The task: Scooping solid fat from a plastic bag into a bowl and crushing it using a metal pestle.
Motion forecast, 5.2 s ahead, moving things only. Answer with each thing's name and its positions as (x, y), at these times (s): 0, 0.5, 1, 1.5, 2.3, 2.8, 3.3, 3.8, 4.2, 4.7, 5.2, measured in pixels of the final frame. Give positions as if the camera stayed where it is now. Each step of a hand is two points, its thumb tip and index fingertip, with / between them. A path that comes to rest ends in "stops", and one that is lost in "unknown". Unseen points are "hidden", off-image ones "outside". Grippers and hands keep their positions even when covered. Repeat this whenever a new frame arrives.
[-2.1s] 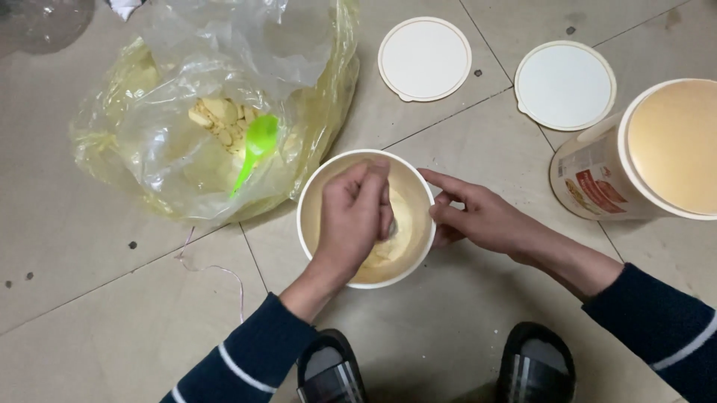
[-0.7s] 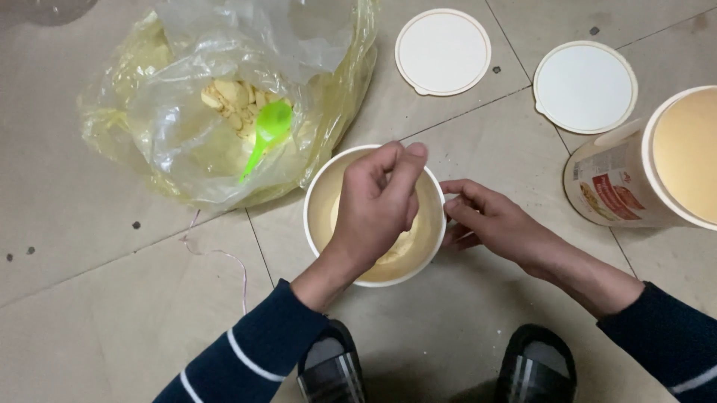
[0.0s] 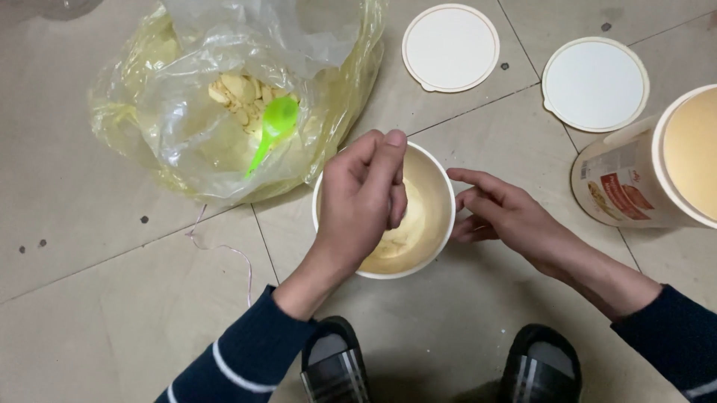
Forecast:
metal pestle: (386, 198) (380, 211) (371, 204) (376, 212) (386, 225) (369, 222) hidden hidden hidden hidden (409, 183)
small white plastic bowl with yellow fat: (383, 209) (384, 209) (385, 206) (389, 202) (393, 207) (393, 207) (387, 209) (387, 208) (400, 206) (397, 205) (391, 208)
left hand: (394, 139)/(396, 185) (366, 140)/(378, 176) (361, 135)/(370, 171) (382, 138)/(384, 174) (394, 165)/(398, 185) (371, 141)/(383, 167) (408, 110)/(418, 143) (435, 146)/(437, 168) (385, 125)/(400, 154) (452, 153)/(455, 176) (432, 167)/(438, 183)
right hand: (472, 196)/(449, 175) (459, 206)/(444, 179) (459, 207)/(448, 178) (458, 206)/(449, 162) (464, 203)/(451, 164) (464, 203)/(452, 164) (459, 205)/(448, 165) (459, 206)/(448, 166) (471, 185)/(453, 153) (466, 190)/(446, 157) (461, 190)/(445, 158)

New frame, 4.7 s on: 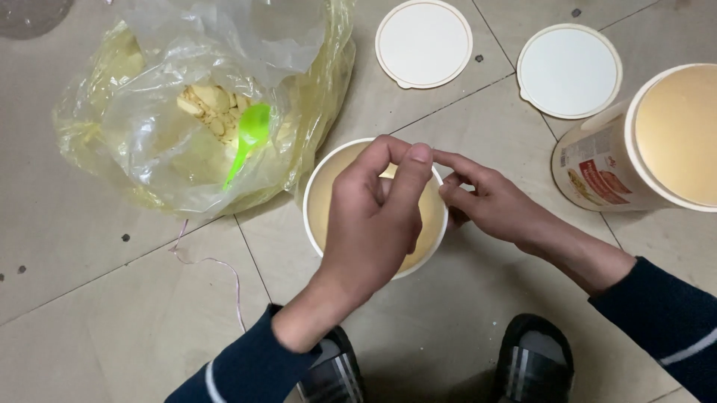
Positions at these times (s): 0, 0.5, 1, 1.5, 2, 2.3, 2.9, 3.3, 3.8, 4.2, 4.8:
metal pestle: hidden (384, 187) (379, 199) (375, 210) (400, 198) (470, 175) (453, 192) (453, 183) (447, 170) (441, 170) (425, 186)
small white plastic bowl with yellow fat: (375, 209) (369, 213) (368, 210) (404, 202) (404, 202) (425, 214) (435, 206) (435, 207) (439, 201) stops
left hand: (421, 157)/(427, 178) (406, 170)/(413, 185) (404, 154)/(413, 171) (406, 184)/(400, 184) (374, 177)/(367, 135) (371, 239)/(352, 206) (384, 222)/(368, 191) (380, 221)/(368, 191) (384, 207)/(378, 176) (380, 204)/(375, 173) (378, 207)/(375, 171)
right hand: (444, 189)/(423, 158) (439, 190)/(423, 158) (438, 189)/(421, 157) (463, 138)/(451, 106) (376, 206)/(383, 194) (443, 139)/(473, 139) (431, 178)/(453, 173) (432, 170)/(452, 168) (432, 153)/(455, 152) (429, 151)/(455, 150) (398, 182)/(422, 178)

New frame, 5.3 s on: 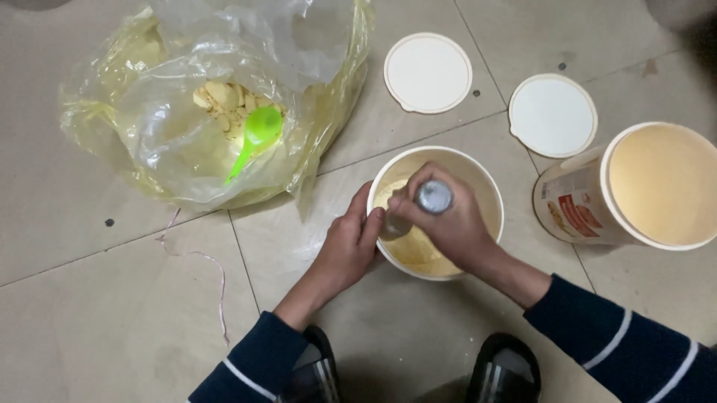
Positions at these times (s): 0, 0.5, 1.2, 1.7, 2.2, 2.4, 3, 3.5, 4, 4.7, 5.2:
metal pestle: (417, 208) (427, 201) (455, 196) (457, 192) (448, 181) (449, 182) (435, 203) (437, 220) (452, 202) (441, 200) (423, 229)
right hand: (390, 206)/(411, 200) (405, 204)/(419, 198) (430, 185)/(449, 182) (440, 187)/(451, 179) (429, 180)/(443, 169) (421, 180)/(437, 169) (426, 199)/(442, 185) (425, 217)/(439, 202) (439, 202)/(455, 184) (427, 201)/(442, 185) (413, 228)/(425, 213)

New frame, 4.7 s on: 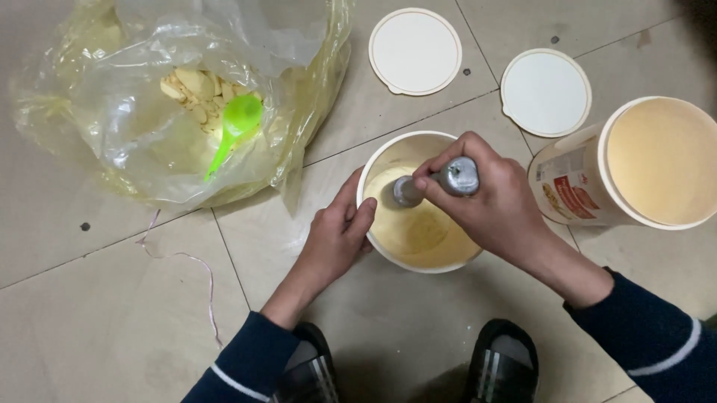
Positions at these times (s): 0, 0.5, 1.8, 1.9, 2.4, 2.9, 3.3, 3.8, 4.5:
metal pestle: (431, 185) (413, 215) (412, 219) (419, 220) (395, 207) (442, 179) hidden hidden hidden
small white plastic bowl with yellow fat: (425, 201) (424, 197) (419, 203) (418, 201) (431, 203) (404, 203) (390, 196) (393, 198) (388, 189)
left hand: (373, 203)/(366, 168) (367, 199)/(362, 164) (362, 203)/(358, 168) (360, 202)/(355, 167) (434, 213)/(431, 171) (474, 90)/(447, 159) (484, 123)/(474, 167) (451, 109)/(436, 152) (475, 95)/(470, 132)
right hand: (416, 186)/(433, 168) (402, 215)/(415, 198) (405, 217)/(419, 198) (411, 219)/(426, 200) (441, 182)/(416, 177) (460, 156)/(439, 151) (461, 153)/(441, 146) (466, 166)/(450, 148) (470, 167)/(452, 141)

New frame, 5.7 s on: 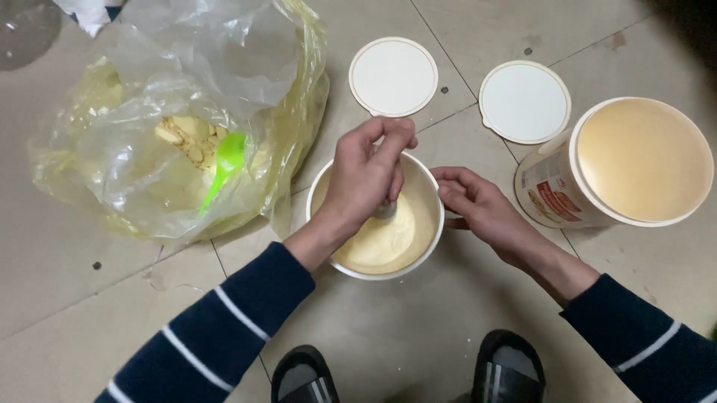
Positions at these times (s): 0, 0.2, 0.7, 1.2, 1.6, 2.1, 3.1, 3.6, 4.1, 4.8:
metal pestle: (385, 208) (386, 211) (388, 216) (390, 222) hidden hidden hidden hidden (391, 225) hidden
left hand: (406, 126)/(417, 139) (410, 157)/(420, 163) (435, 116)/(451, 133) (409, 150)/(422, 161) (425, 135)/(439, 142) (428, 162)/(446, 167) (404, 168)/(421, 170) (412, 131)/(432, 136) (403, 149)/(418, 153) (385, 132)/(406, 133)
right hand: (443, 189)/(432, 174) (433, 188)/(422, 172) (452, 186)/(442, 187) (436, 179)/(422, 167) (446, 188)/(423, 177) (443, 186)/(421, 175) (441, 188)/(421, 177) (435, 189)/(417, 176) (438, 189)/(421, 178) (437, 190)/(424, 179)

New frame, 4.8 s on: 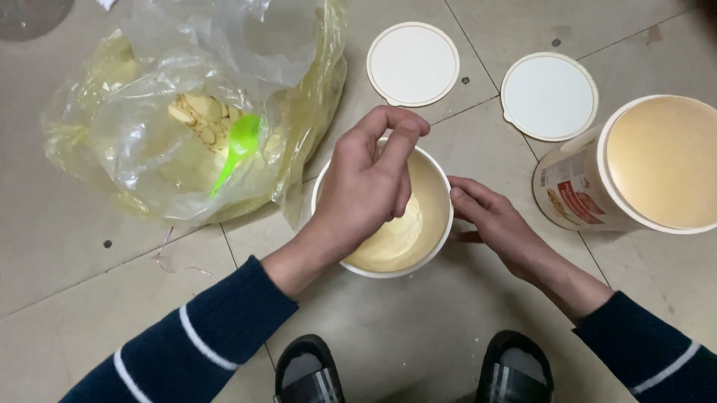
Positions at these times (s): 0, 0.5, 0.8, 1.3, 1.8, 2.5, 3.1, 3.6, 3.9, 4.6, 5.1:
metal pestle: hidden hidden hidden hidden hidden hidden hidden (396, 228) (386, 230) (362, 234) hidden
small white plastic bowl with yellow fat: (382, 207) (386, 211) (385, 211) (381, 207) (382, 208) (379, 211) (359, 225) (365, 225) stops
left hand: (404, 129)/(425, 131) (429, 159)/(447, 163) (430, 150)/(451, 160) (431, 117)/(459, 131) (416, 140)/(441, 155) (384, 128)/(408, 140) (380, 109)/(393, 144) (408, 159)/(411, 184) (392, 165)/(402, 190) (352, 155)/(370, 169) (413, 182)/(425, 193)
right hand: (452, 189)/(438, 178) (453, 189)/(439, 182) (452, 191)/(439, 181) (450, 189)/(436, 180) (451, 193)/(437, 186) (451, 189)/(439, 205) (419, 233)/(425, 257) (444, 205)/(431, 231) (445, 205)/(430, 229) (444, 204)/(430, 225) (449, 202)/(434, 224)

